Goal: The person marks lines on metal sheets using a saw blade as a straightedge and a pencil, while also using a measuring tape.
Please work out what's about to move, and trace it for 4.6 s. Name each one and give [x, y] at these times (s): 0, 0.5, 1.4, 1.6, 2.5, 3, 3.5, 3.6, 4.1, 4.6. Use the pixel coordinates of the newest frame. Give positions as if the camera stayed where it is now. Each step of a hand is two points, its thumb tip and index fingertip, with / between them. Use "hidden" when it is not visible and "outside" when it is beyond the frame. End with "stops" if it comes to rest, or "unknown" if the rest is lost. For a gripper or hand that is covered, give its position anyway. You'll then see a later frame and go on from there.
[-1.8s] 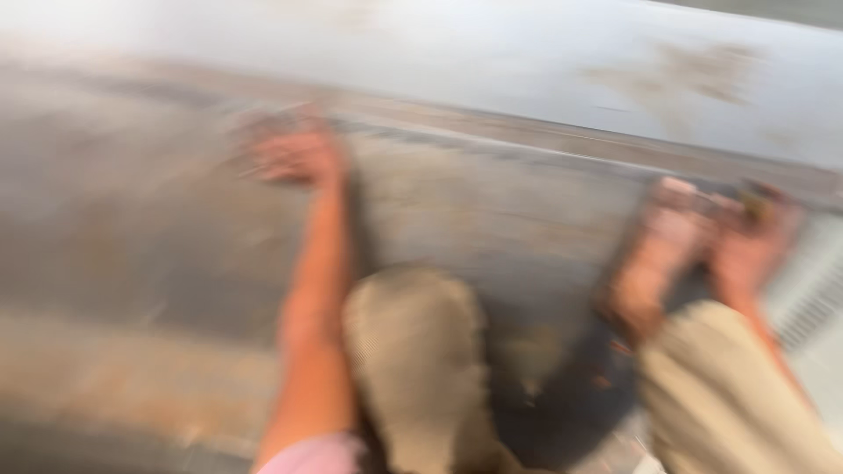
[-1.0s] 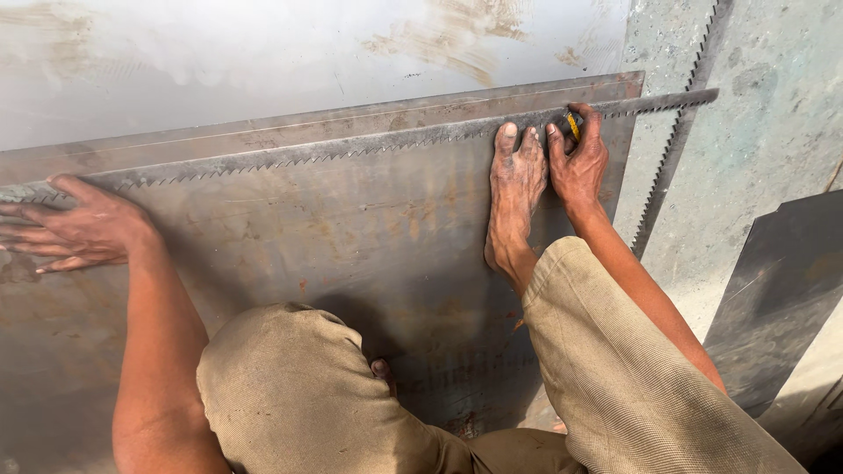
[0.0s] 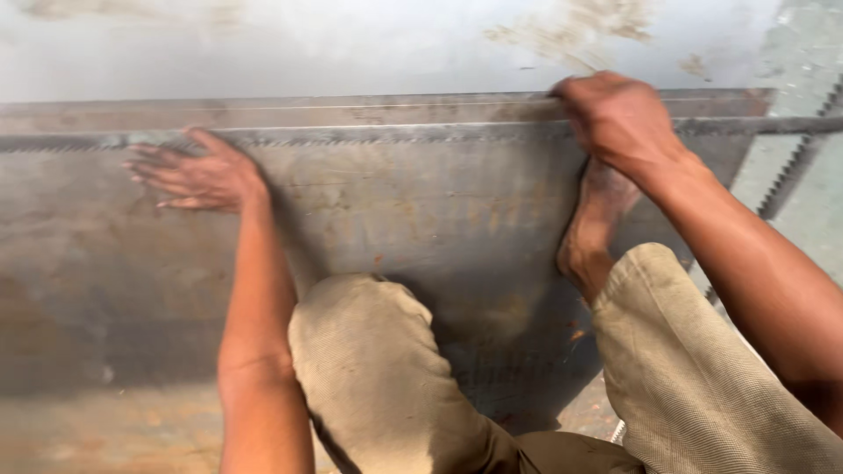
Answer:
long saw blade: [382, 133] [382, 133] [382, 133] [382, 133] [382, 133] [382, 133] [400, 126] [400, 117] [388, 303] [394, 281]
small yellow pencil-like marker: [556, 93] [502, 118] [743, 113] [722, 120] [567, 88] [682, 122] [683, 135] [683, 144] [595, 333] [584, 332]
left hand: [185, 132]/[131, 149] [184, 135]/[127, 149] [168, 144]/[136, 159] [171, 143]/[134, 157] [182, 135]/[125, 148] [174, 141]/[127, 157] [175, 124]/[124, 129] [185, 136]/[132, 137] [232, 322]/[190, 327] [231, 311]/[190, 316]
right hand: [569, 103]/[561, 98] [540, 125]/[513, 118] [774, 105]/[771, 93] [731, 126]/[734, 113] [594, 93]/[577, 85] [718, 139]/[692, 116] [700, 143]/[708, 131] [682, 153]/[688, 142] [593, 312]/[606, 293] [592, 334]/[604, 311]

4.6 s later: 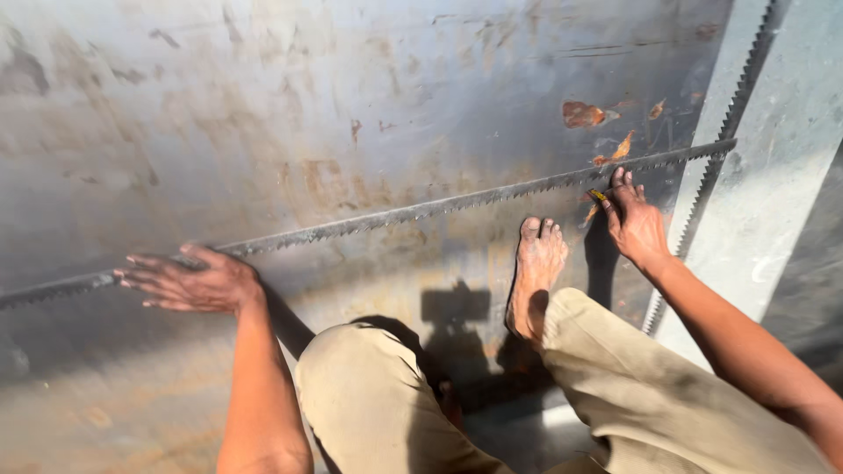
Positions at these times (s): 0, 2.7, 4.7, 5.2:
long saw blade: [375, 220] [343, 213] [180, 226] [179, 228]
small yellow pencil-like marker: [599, 198] [602, 229] hidden hidden
left hand: [181, 243]/[127, 257] [224, 276]/[168, 312] outside outside
right hand: [609, 196]/[617, 167] [596, 225]/[608, 209] unknown

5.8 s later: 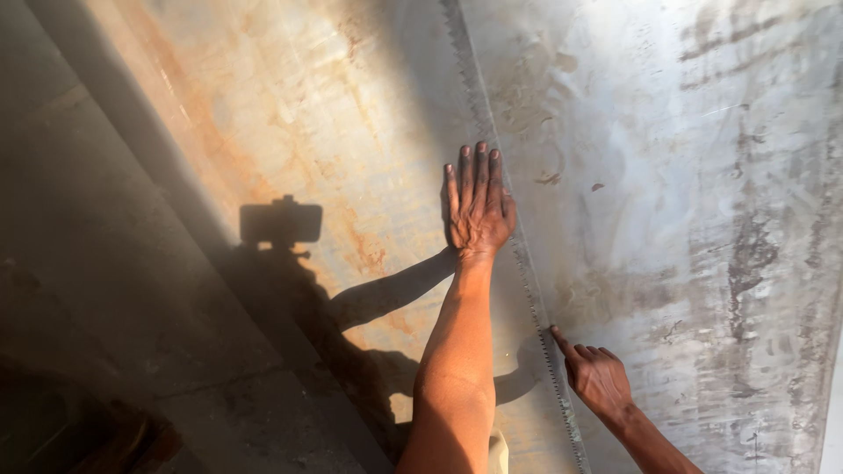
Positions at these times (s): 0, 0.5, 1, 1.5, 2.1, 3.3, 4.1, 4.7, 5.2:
long saw blade: [531, 283] [531, 283] [531, 283] [531, 283] [531, 283] [531, 283] [531, 283] [531, 283] [512, 359]
small yellow pencil-like marker: hidden outside [617, 310] outside [592, 394] outside outside outside outside
left hand: [497, 193]/[488, 153] [494, 195]/[487, 155] [495, 193]/[486, 151] [492, 198]/[484, 176] [563, 398]/[553, 378] [530, 363]/[511, 332] [559, 412]/[535, 381] stops
right hand: [563, 343]/[549, 314] [491, 12]/outside [554, 327]/[547, 302] outside [597, 403]/[593, 387] outside outside outside outside

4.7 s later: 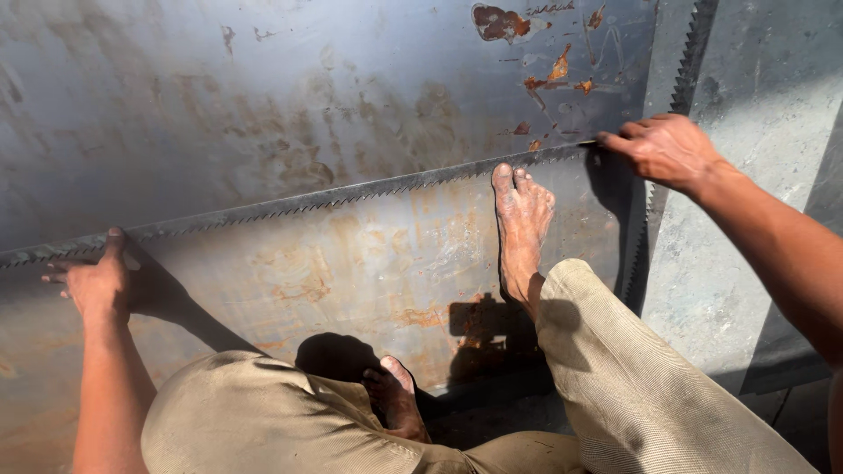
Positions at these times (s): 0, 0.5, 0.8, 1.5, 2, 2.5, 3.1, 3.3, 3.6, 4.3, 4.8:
long saw blade: [323, 198] [322, 193] [318, 201] [322, 199] [284, 139] [284, 139] [132, 179] [136, 178] [172, 178] stops
small yellow pencil-like marker: [589, 144] [589, 157] [582, 168] [581, 166] hidden hidden outside outside outside hidden hidden
left hand: [124, 230]/[46, 266] [123, 233]/[55, 271] [125, 235]/[52, 266] [125, 234]/[50, 266] [191, 322]/[199, 312] outside outside outside outside outside outside
right hand: [630, 138]/[600, 130] [580, 164]/[600, 144] [567, 169]/[587, 150] [567, 168]/[584, 151] unknown

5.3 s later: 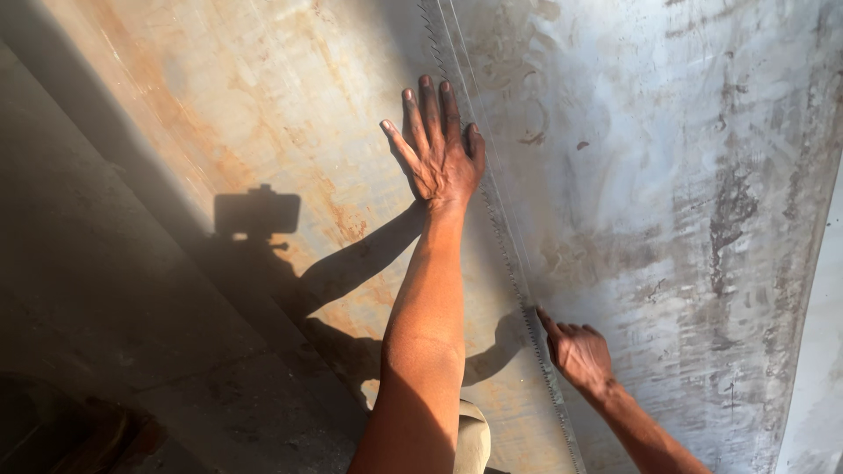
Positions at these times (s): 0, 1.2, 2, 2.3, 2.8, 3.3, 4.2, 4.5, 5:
long saw blade: [506, 250] [506, 250] [506, 250] [506, 250] [506, 250] [506, 250] [506, 250] [506, 250] [494, 318]
small yellow pencil-like marker: hidden hidden [558, 371] [567, 403] [578, 446] outside outside outside outside
left hand: [471, 128]/[444, 86] [500, 215]/[477, 191] [541, 358]/[534, 337] [538, 356]/[537, 342] [524, 335]/[520, 320] [540, 394]/[532, 358] [544, 406]/[541, 370] [545, 405]/[541, 371] [537, 380]/[511, 355]
right hand: [545, 325]/[537, 297] [571, 408]/[565, 380] [566, 386]/[561, 368] [569, 411]/[564, 395] outside outside outside outside outside

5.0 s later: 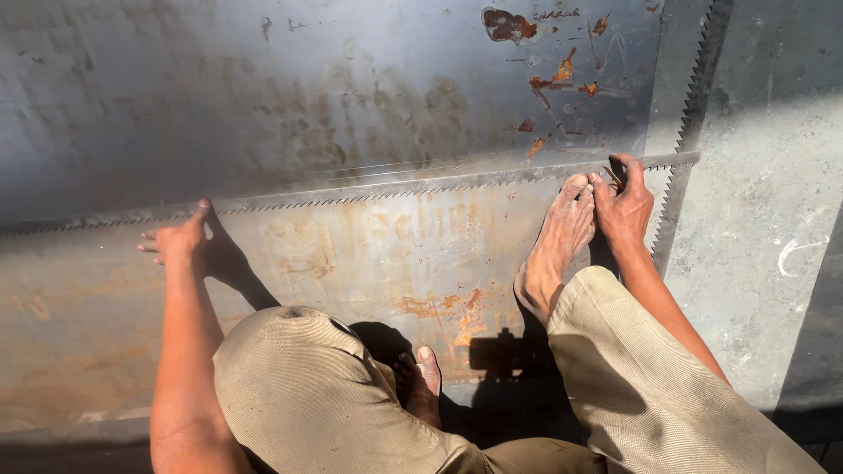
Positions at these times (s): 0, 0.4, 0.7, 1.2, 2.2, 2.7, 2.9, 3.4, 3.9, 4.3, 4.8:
long saw blade: [356, 192] [355, 202] [353, 201] [353, 202] [272, 141] [272, 141] outside outside outside stops
small yellow pencil-like marker: [611, 175] [612, 185] [611, 184] [612, 181] [273, 180] [94, 179] [80, 182] outside outside hidden hidden
left hand: [208, 205]/[138, 233] [213, 212]/[143, 237] [213, 214]/[144, 236] [215, 214]/[144, 235] [157, 377]/[147, 389] outside outside outside outside outside outside

